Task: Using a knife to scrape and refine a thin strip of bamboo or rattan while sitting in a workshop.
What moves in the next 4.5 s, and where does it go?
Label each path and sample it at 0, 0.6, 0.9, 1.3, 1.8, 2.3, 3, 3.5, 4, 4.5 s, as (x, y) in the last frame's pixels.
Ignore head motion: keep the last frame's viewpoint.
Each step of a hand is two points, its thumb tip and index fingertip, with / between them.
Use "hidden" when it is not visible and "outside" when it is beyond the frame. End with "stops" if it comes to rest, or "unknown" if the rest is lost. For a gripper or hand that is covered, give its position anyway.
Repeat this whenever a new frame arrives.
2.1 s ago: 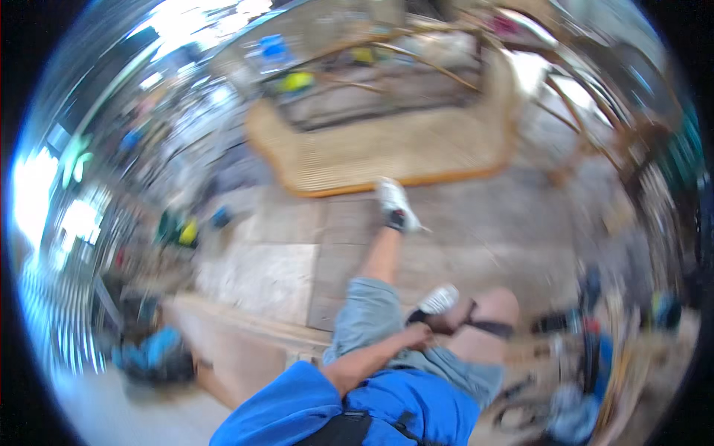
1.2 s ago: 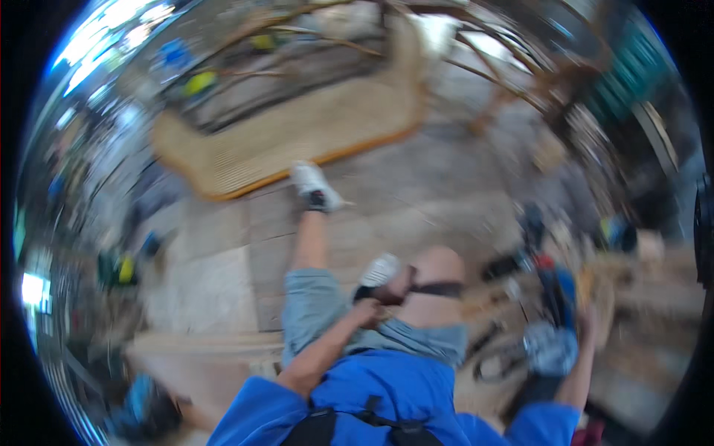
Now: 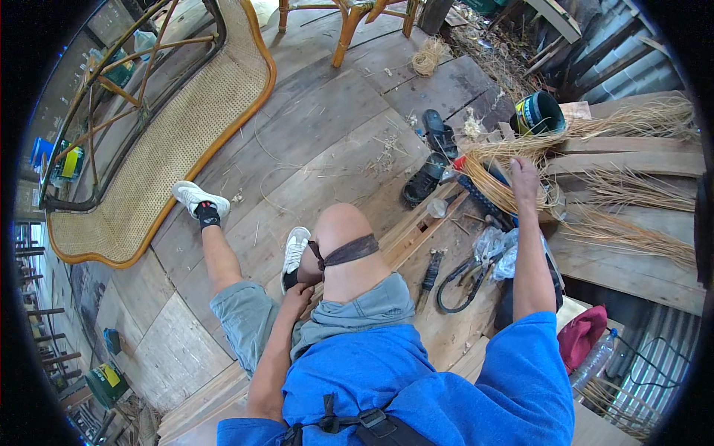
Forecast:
thin rattan strip: hidden (451, 168) (421, 165) (401, 175) (399, 160) (396, 181) (330, 222) (281, 267) (241, 279) (339, 233)
left hand: (312, 288)/(311, 290) (305, 290)/(305, 290) (297, 290)/(301, 290) (290, 269)/(292, 269) (300, 292)/(300, 287) (306, 277)/(304, 268) (237, 301)/(241, 307) (220, 350)/(222, 356) (231, 342)/(239, 342) (320, 288)/(320, 293)
right hand: (512, 161)/(514, 159) (441, 168)/(434, 172) (432, 165)/(423, 171) (414, 169)/(407, 172) (411, 172)/(404, 174) (414, 173)/(407, 174) (344, 205)/(338, 205) (338, 190)/(335, 189) (426, 127)/(417, 127) (447, 254)/(443, 255)

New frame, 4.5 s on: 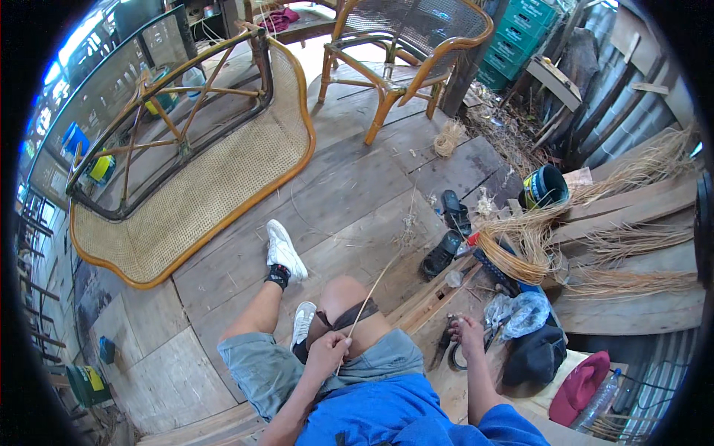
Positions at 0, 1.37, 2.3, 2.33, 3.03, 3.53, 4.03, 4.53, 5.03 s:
thin rattan strip: (370, 293) (357, 288) (367, 298) (366, 300) (348, 342) (361, 291) (349, 345) (369, 289) (343, 347)
knife with black-wrapped handle: (443, 342) (444, 339) (366, 325) (366, 324) (404, 312) (362, 322) (378, 307) (365, 325) (359, 319)
left hand: (348, 340)/(347, 344) (341, 342)/(337, 354) (347, 340)/(342, 350) (342, 349)/(336, 359) (294, 430)/(291, 440) (345, 337)/(339, 346) outside (356, 322)/(349, 332) outside
right hand: (461, 318)/(457, 319) (449, 332)/(463, 324) (371, 321)/(379, 321) (370, 321)/(378, 321) (397, 295)/(400, 297) (364, 317)/(377, 315) (384, 297)/(387, 300) (369, 319)/(381, 317) (365, 318)/(377, 315)

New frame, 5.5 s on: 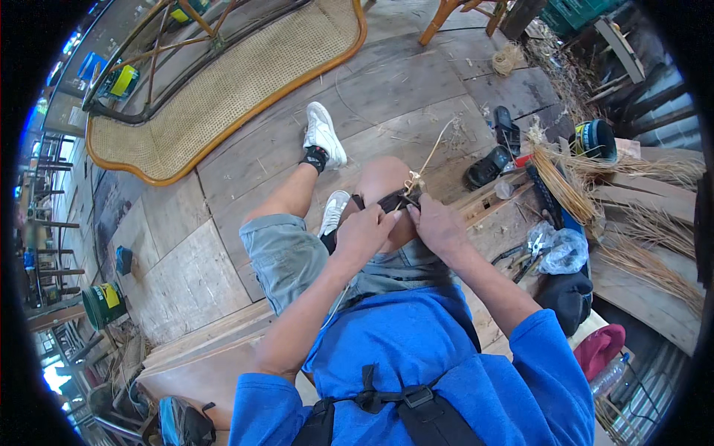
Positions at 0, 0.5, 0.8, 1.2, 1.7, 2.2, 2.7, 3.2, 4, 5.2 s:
thin rattan strip: (424, 167) (386, 225) (357, 249) (415, 158) (404, 195) (407, 194) (364, 253) (426, 170) (337, 237) (376, 229)
knife with black-wrapped handle: (415, 204) (418, 203) (432, 195) (424, 192) (440, 181) (412, 206) (414, 201) (416, 203) (457, 219) (468, 196)
left hand: (393, 221)/(377, 230) (313, 332)/(304, 349) (279, 386)/(281, 401) (388, 211)/(384, 223) (356, 265)/(357, 271) (359, 269)/(358, 270) (270, 374)/(266, 371) (401, 210)/(383, 219) (326, 276)/(330, 275) (347, 256)/(354, 265)
right hand: (412, 209)/(425, 209) (413, 209)/(425, 210) (432, 200)/(437, 202) (429, 192)/(433, 194) (436, 184)/(440, 190) (412, 208)/(425, 207) (412, 205)/(424, 201) (414, 206)/(427, 206) (443, 198)/(440, 201) (457, 170)/(452, 182)

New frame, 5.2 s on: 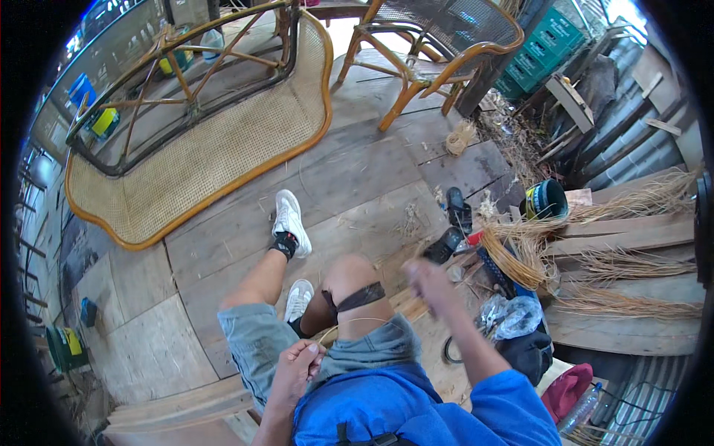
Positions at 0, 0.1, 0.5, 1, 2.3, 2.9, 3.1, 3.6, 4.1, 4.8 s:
thin rattan strip: (340, 323) (331, 321) (305, 299) (331, 273) (337, 369) (372, 284) (373, 292) (346, 342) (191, 278) (315, 321)
knife with black-wrapped handle: (422, 288) (379, 316) (342, 310) (310, 294) (427, 311) (366, 347) (366, 349) (390, 341) (426, 295) (340, 320)
left hand: (315, 347)/(322, 354) (316, 335)/(324, 342) (277, 318)/(291, 329) (294, 318)/(299, 327) (279, 409)/(285, 415) (334, 343)/(336, 347) (334, 347)/(337, 351) (303, 394)/(305, 394) (189, 351)/(191, 347) (288, 336)/(293, 328)
right hand: (411, 265)/(407, 276) (371, 304)/(368, 302) (329, 321)/(333, 300) (305, 301)/(298, 302) (418, 282)/(414, 284) (350, 334)/(347, 332) (349, 336)/(347, 337) (368, 322)/(365, 324) (422, 266)/(412, 268) (326, 288)/(321, 294)

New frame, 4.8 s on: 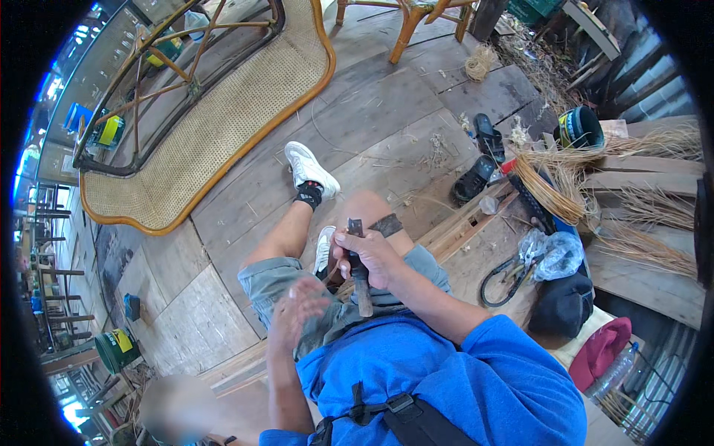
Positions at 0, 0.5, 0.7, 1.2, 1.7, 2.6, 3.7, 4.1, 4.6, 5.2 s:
thin rattan strip: (332, 271) (399, 226) (395, 236) (387, 210) (376, 220) (351, 296) (342, 312) (347, 272) (366, 264) (389, 215)
knife with black-wrapped handle: (359, 268) (452, 195) (479, 162) (410, 223) (402, 223) (389, 233) (398, 227) (378, 277) (499, 168) (393, 238)
left hand: (304, 291)/(312, 281) (323, 321)/(327, 321) (351, 291)/(354, 292) (375, 249)/(381, 262) (366, 258)/(361, 271) (293, 422)/(292, 435) (279, 410)/(276, 421) (331, 306)/(337, 306) (336, 315)/(339, 321) (360, 274)/(362, 274)
right hand: (340, 234)/(336, 241) (445, 154)/(441, 160) (460, 146)/(462, 151) (411, 228)/(413, 216) (397, 229)/(405, 222) (390, 239)/(400, 230) (396, 235)/(407, 226) (366, 283)/(367, 273) (499, 133)/(498, 146) (393, 243)/(403, 234)

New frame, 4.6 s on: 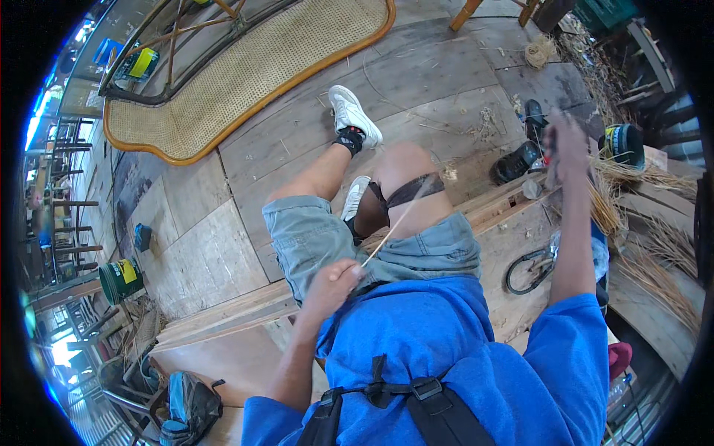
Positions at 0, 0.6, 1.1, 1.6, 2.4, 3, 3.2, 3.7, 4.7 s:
thin rattan strip: (399, 220) (433, 172) (396, 217) (437, 160) (432, 189) (428, 210) (447, 145) (427, 181) (442, 158)
knife with black-wrapped handle: (551, 151) (432, 197) (426, 195) (425, 194) (443, 197) (497, 197) (482, 198) (428, 195) (428, 195)
left hand: (358, 268)/(360, 275) (392, 228)/(393, 229) (304, 364)/(306, 369) (407, 199)/(392, 211) (231, 359)/(234, 365) (365, 251)/(367, 258) (398, 224)/(401, 230) (397, 221)/(397, 226) (408, 206)/(396, 218)
right hand: (556, 116)/(553, 129) (432, 202)/(443, 196) (426, 200)/(439, 195) (426, 200)/(437, 194) (437, 199)/(448, 191) (489, 162)/(488, 171) (467, 170)/(468, 177) (428, 200)/(441, 191) (428, 200)/(440, 192)

